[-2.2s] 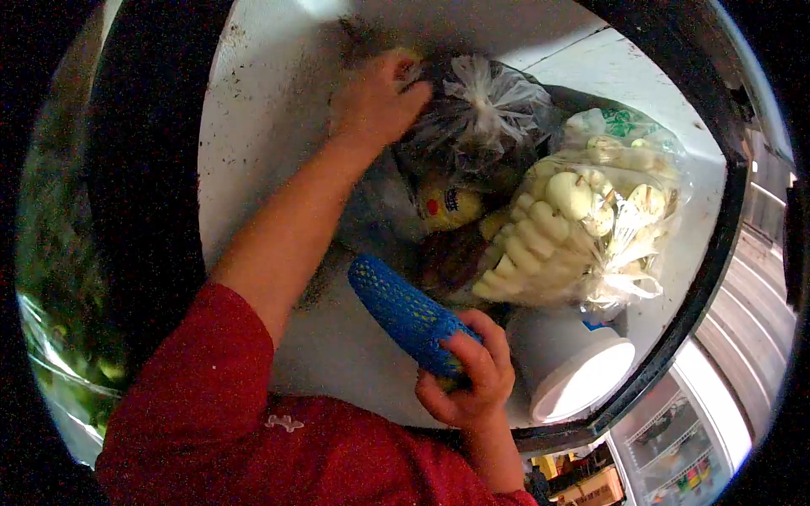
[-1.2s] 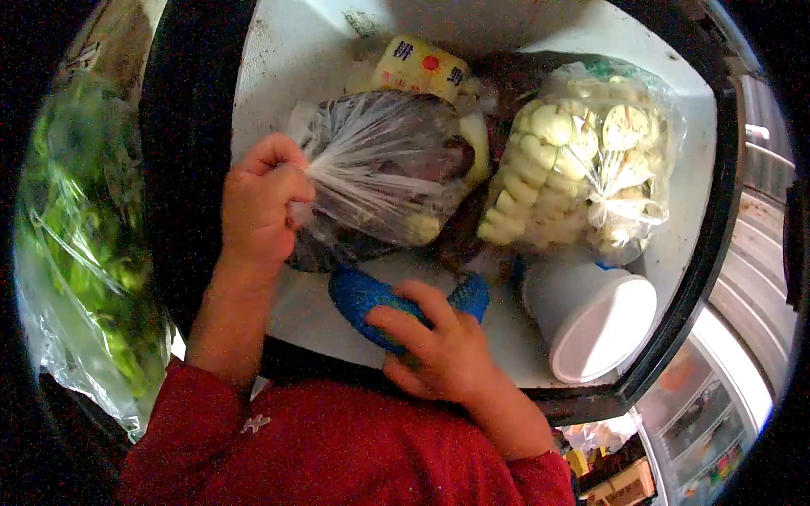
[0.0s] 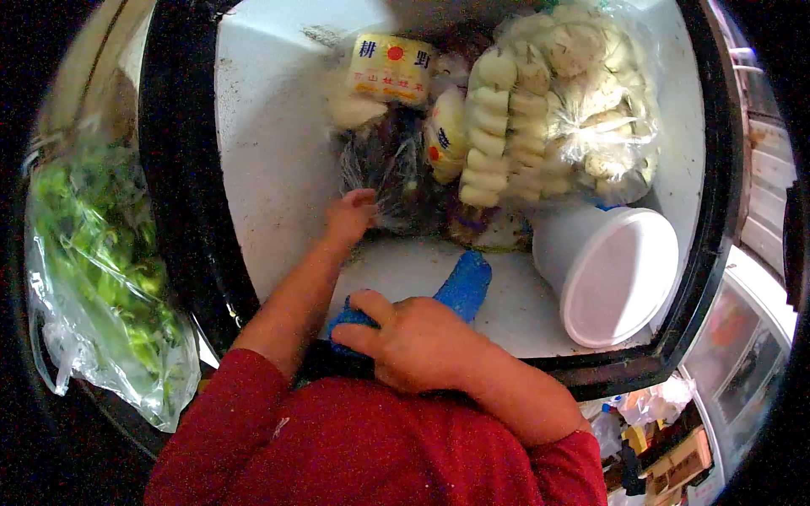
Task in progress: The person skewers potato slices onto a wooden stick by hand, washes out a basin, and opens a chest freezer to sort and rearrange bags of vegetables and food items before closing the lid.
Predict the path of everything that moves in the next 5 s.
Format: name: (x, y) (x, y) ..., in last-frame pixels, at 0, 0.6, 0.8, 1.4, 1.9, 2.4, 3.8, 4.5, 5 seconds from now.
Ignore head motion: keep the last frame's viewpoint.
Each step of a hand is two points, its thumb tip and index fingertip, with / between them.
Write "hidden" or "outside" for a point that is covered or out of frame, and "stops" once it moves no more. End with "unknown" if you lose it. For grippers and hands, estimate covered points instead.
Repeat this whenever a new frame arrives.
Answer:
pair of zucchini in blue foam netting: (354, 329) (323, 355) (286, 436) (193, 498) (214, 462) (204, 468) (170, 404) (163, 385) (160, 355)
large clear bag of green peppers: (108, 272) (108, 272) (108, 272) (108, 272) (131, 305) (117, 382) (92, 372) (223, 223) (299, 191)
left hand: (372, 208)/(373, 193) (285, 376)/(273, 306) (305, 474)/(260, 408) outside/(166, 490) (209, 486)/(192, 468) (190, 489)/(168, 462) (145, 432)/(139, 380) (135, 406)/(142, 347) (115, 383)/(134, 309)
right hand: (382, 360)/(343, 333) (350, 393)/(308, 357) (290, 499)/(233, 466) (136, 485)/(118, 475) (68, 361)/(60, 342) unknown

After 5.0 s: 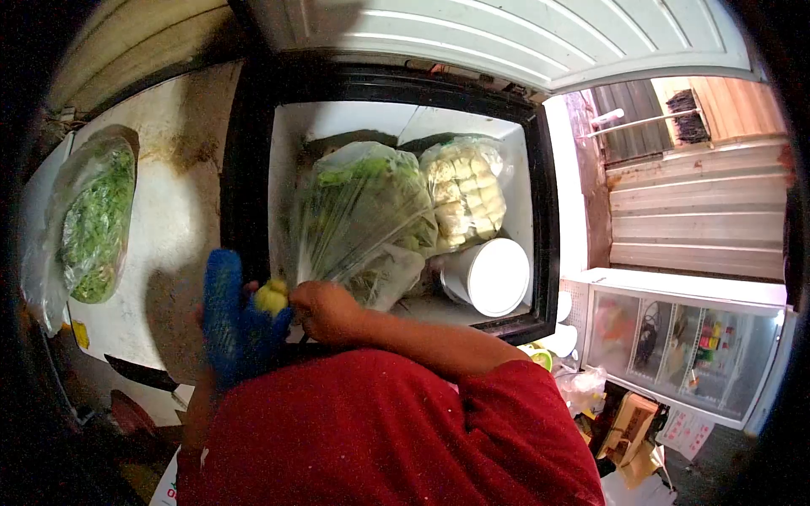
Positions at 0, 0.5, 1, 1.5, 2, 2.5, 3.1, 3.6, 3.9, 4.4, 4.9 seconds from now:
pair of zucchini in blue foam netting: (242, 323) (187, 301) (147, 282) (156, 298) stops
smaller clear bag of leafy greens: (94, 218) (94, 218) (94, 218) (94, 218) (94, 218) (94, 218) (94, 218) (94, 218) (94, 218) (94, 218) (73, 230)
right hand: (306, 321)/(297, 313) (303, 306)/(299, 296) (306, 303)/(308, 296) (301, 302)/(296, 295) (445, 210)/(468, 196) (491, 193)/(486, 195) (569, 195)/(563, 194) (513, 221)/(512, 221) (447, 264)/(467, 233) (374, 335)/(381, 321) (392, 393)/(395, 375)

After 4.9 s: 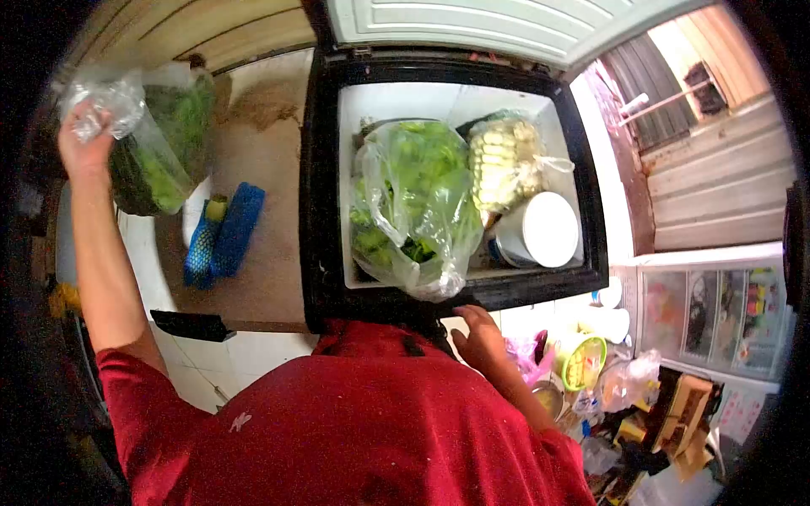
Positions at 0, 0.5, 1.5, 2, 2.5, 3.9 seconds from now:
smaller clear bag of leafy greens: (158, 139) (412, 178) (436, 205) (424, 205) (424, 205) hidden
white chest freezer lid with black handle: (494, 25) (494, 25) (494, 25) (494, 25) outside (498, 198)
left hand: (80, 107)/(85, 98) (311, 184)/(314, 187) (370, 293)/(373, 280) (297, 321)/(298, 308) (219, 337)/(213, 326) (231, 236)/(227, 191)
right hand: (455, 331)/(458, 310) (474, 325)/(473, 306) (397, 275)/(395, 246) (407, 267)/(408, 244) unknown

